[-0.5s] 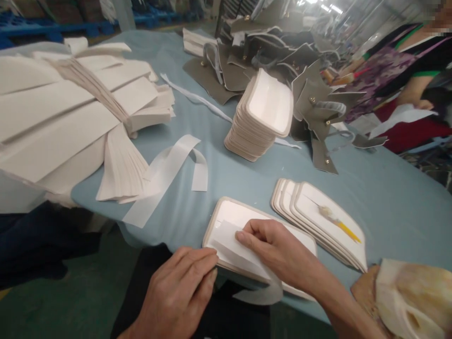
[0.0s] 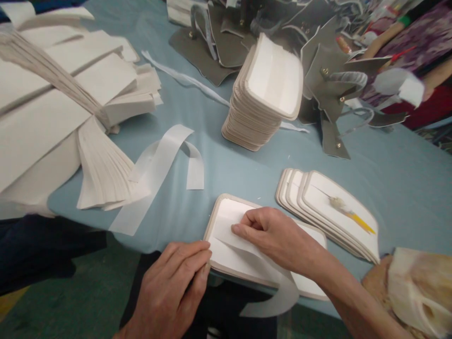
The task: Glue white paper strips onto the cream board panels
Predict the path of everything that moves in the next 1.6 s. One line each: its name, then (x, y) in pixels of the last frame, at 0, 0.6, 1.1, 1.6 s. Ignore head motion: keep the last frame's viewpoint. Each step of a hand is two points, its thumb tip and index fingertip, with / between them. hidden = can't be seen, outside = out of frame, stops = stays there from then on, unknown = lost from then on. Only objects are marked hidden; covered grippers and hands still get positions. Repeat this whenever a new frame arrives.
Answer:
white paper strip: (272, 268) (275, 270) (274, 267) (285, 271)
left hand: (203, 261)/(213, 258) (196, 256)/(208, 248) (213, 250)/(222, 234) (218, 255)/(223, 233)
right hand: (235, 226)/(254, 242) (235, 227)/(252, 242) (234, 226)/(253, 240) (250, 234)/(273, 247)

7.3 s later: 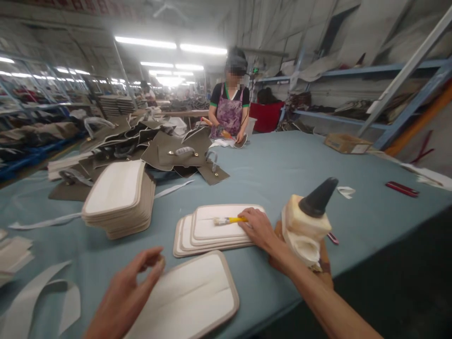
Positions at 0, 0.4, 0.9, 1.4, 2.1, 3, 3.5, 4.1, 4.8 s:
cream board panel: (227, 222) (227, 222) (233, 222) (230, 223) (233, 221) (228, 220) (227, 222) (237, 222) (238, 220)
yellow-handled glue brush: (232, 220) (233, 221) (232, 210) (218, 211) (262, 210) (254, 208) (226, 205) (244, 225) (245, 227)
right hand: (242, 222)/(239, 218) (242, 220)/(241, 219) (235, 202)/(237, 207) (219, 202)/(220, 209) (263, 202)/(263, 210) (251, 205)/(252, 211) (226, 197)/(224, 203) (251, 219)/(247, 222) (252, 220)/(248, 224)

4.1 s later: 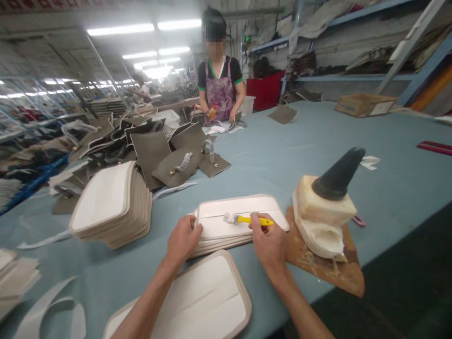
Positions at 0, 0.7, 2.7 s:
cream board panel: (240, 217) (241, 215) outside
yellow-handled glue brush: (249, 219) (251, 220) (236, 232)
left hand: (202, 223)/(196, 221) (200, 204)/(199, 205) outside
right hand: (255, 213)/(251, 217) (256, 214)/(253, 218) (243, 305)/(247, 281)

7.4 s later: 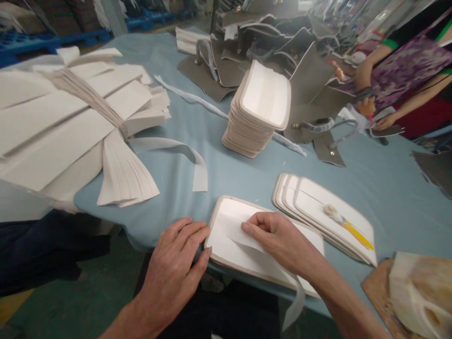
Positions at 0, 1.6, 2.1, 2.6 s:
white paper strip: (277, 264) (277, 239) stops
right hand: (244, 225)/(252, 241) (337, 256)/(337, 267) (329, 249)/(337, 265) (330, 251)/(336, 268)

